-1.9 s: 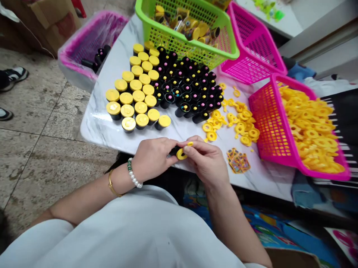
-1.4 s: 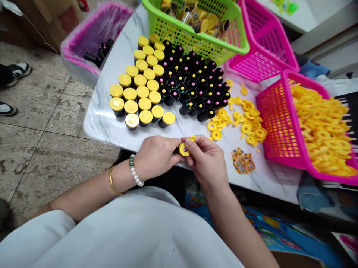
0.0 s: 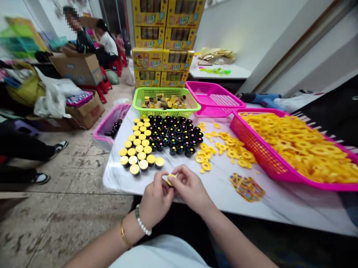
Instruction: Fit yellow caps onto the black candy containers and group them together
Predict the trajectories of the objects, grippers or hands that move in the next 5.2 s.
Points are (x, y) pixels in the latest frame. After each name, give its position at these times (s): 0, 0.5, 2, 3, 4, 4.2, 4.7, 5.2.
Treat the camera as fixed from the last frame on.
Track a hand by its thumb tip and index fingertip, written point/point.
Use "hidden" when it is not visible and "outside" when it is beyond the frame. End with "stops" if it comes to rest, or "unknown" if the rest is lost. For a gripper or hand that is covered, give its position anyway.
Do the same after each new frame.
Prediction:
black candy container: (167, 181) (159, 171) stops
yellow flip cap: (171, 179) (147, 171) stops
black candy container: hidden (191, 153) (186, 180) (185, 183) (190, 186) (187, 189) (169, 174) (156, 170)
yellow flip cap: hidden hidden (206, 175) (188, 179) (191, 183) (191, 187) (171, 170) (156, 166)
left hand: (170, 189)/(169, 176) (180, 195)/(181, 194) (187, 185)/(186, 177) (192, 188)/(188, 175) (190, 189)/(188, 185) (192, 191)/(186, 184) (167, 188)/(164, 167) (177, 191)/(176, 183)
right hand: (169, 177)/(173, 178) (189, 160)/(188, 158) (204, 172)/(201, 170) (187, 173)/(183, 172) (184, 181)/(186, 177) (187, 179)/(188, 179) (167, 171)/(173, 172) (203, 162)/(202, 157)

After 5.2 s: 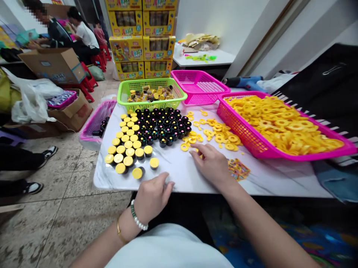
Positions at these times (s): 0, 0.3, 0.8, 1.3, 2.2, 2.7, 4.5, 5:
left hand: (168, 181)/(167, 173) (167, 175)/(158, 160) (152, 185)/(154, 178) (138, 169)/(113, 141) (109, 131)/(108, 136) (121, 131)/(113, 133) (118, 139)/(119, 138) (122, 139)/(120, 137)
right hand: (191, 150)/(190, 145) (181, 158)/(182, 151) (175, 161)/(174, 154) (143, 169)/(155, 145) (143, 170)/(149, 148) (143, 168)/(148, 147) (144, 167)/(149, 148) unknown

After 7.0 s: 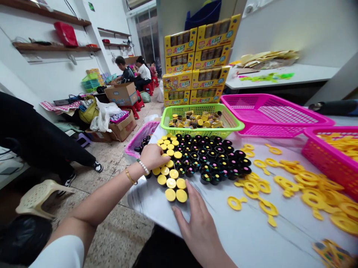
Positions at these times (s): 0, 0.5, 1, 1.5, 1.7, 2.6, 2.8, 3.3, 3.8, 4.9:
black candy container: (171, 199) (171, 199) (171, 199) (171, 199) (171, 199) (171, 199) (171, 199) (162, 198) (153, 190) (153, 190)
yellow flip cap: (170, 194) (170, 194) (170, 194) (170, 194) (170, 194) (170, 194) (170, 194) (161, 194) (153, 186) (153, 186)
black candy container: (181, 199) (181, 199) (181, 199) (181, 199) (181, 199) (181, 199) (181, 199) (171, 195) (169, 193) (169, 193)
yellow flip cap: (181, 195) (181, 195) (181, 195) (181, 195) (181, 195) (181, 195) (181, 195) (171, 190) (168, 189) (168, 189)
left hand: (168, 157)/(162, 157) (172, 156)/(174, 150) (168, 155)/(171, 153) (174, 155)/(179, 154) (173, 157)/(178, 153) (146, 146)/(141, 139) (138, 152)/(143, 150) (150, 150)/(152, 147) (154, 151)/(157, 150) (159, 165)/(160, 161)
right hand: (178, 203)/(186, 182) (178, 204)/(185, 181) (178, 204)/(186, 181) (178, 204)/(185, 180) (178, 204)/(186, 180) (178, 204)/(187, 179) (173, 202)/(186, 177) (160, 198)/(179, 174) (178, 182)/(175, 173) (166, 149)/(165, 150)

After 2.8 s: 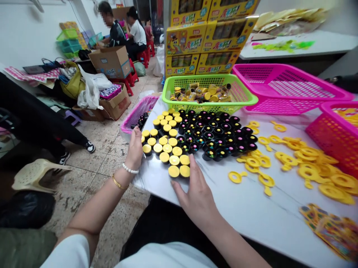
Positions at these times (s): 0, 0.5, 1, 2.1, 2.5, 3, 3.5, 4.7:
black candy container: (174, 175) (165, 176) (155, 168) stops
yellow flip cap: (174, 171) (164, 172) (155, 165) stops
black candy container: (185, 175) (174, 172) (172, 171) (172, 171) (172, 171) (173, 171) (167, 168) hidden
yellow flip cap: (185, 170) (174, 168) (172, 167) (172, 167) (172, 167) (172, 166) (167, 164) hidden
yellow flip cap: (235, 177) (235, 177) (235, 177) (235, 177) (235, 177) (235, 177) (235, 177) (211, 203)
left hand: (136, 130)/(141, 128) (150, 127)/(151, 125) (155, 127)/(158, 127) (161, 143)/(161, 139) (148, 128)/(151, 122) (144, 117)/(156, 118) unknown
right hand: (175, 179)/(191, 155) (162, 175)/(183, 152) (184, 159)/(180, 151) (167, 127)/(165, 128) (178, 176)/(187, 169) (165, 169)/(170, 158) (164, 173)/(170, 161) (213, 222)/(214, 199)

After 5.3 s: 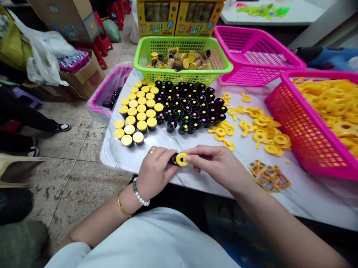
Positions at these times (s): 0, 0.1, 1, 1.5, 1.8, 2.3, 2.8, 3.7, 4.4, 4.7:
black candy container: (175, 159) (172, 161) (174, 161) (173, 162) (175, 163) (174, 165) (161, 147) (149, 136) stops
yellow flip cap: (182, 159) (177, 159) (177, 160) (177, 160) (178, 159) (177, 162) (161, 142) (148, 132) stops
black candy container: hidden hidden hidden hidden hidden hidden hidden (171, 126) (175, 156) (175, 157)
yellow flip cap: hidden hidden hidden hidden hidden hidden hidden (191, 181) (182, 158) (178, 155)
left hand: (177, 164)/(177, 151) (179, 164)/(178, 157) (182, 169)/(179, 166) (181, 160)/(181, 165) (180, 162)/(180, 157) (179, 167)/(178, 163) (165, 166)/(160, 148) (176, 131)/(168, 120) (178, 161)/(180, 153) (178, 161)/(180, 155)
right hand: (185, 156)/(183, 157) (180, 156)/(180, 157) (175, 158)/(182, 156) (172, 157)/(182, 158) (175, 156)/(181, 157) (173, 159)/(184, 158) (159, 140)/(164, 144) (193, 191)/(183, 184) (182, 156)/(187, 155) (177, 150)/(185, 153)

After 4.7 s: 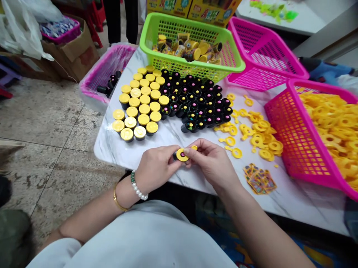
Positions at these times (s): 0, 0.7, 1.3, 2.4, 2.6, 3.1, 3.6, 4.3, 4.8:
black candy container: (177, 156) (180, 155) (179, 157) (163, 127) (163, 126) (162, 125) (161, 124) (166, 145) (165, 155)
yellow flip cap: (183, 154) (185, 153) (183, 155) (171, 121) (170, 120) hidden hidden (168, 143) (168, 153)
yellow flip cap: (236, 153) (236, 153) (236, 153) (199, 173) (200, 169) hidden hidden (219, 157) hidden
yellow flip cap: (229, 141) (229, 141) (229, 141) (229, 141) (229, 141) (197, 147) (196, 145) (197, 143) hidden
left hand: (180, 160)/(183, 154) (187, 154)/(185, 154) (182, 160)/(183, 155) (198, 138)/(191, 120) (195, 134)/(188, 125) (167, 136)/(166, 119) (165, 134)/(166, 119) (168, 148)/(166, 133) (171, 159)/(169, 152)
right hand: (183, 149)/(189, 152) (184, 148)/(190, 152) (185, 153)/(191, 153) (194, 178)/(201, 165) (197, 173)/(198, 163) (199, 153)/(198, 145) (197, 151)/(194, 147) (177, 152)/(173, 143) (176, 153)/(173, 154)

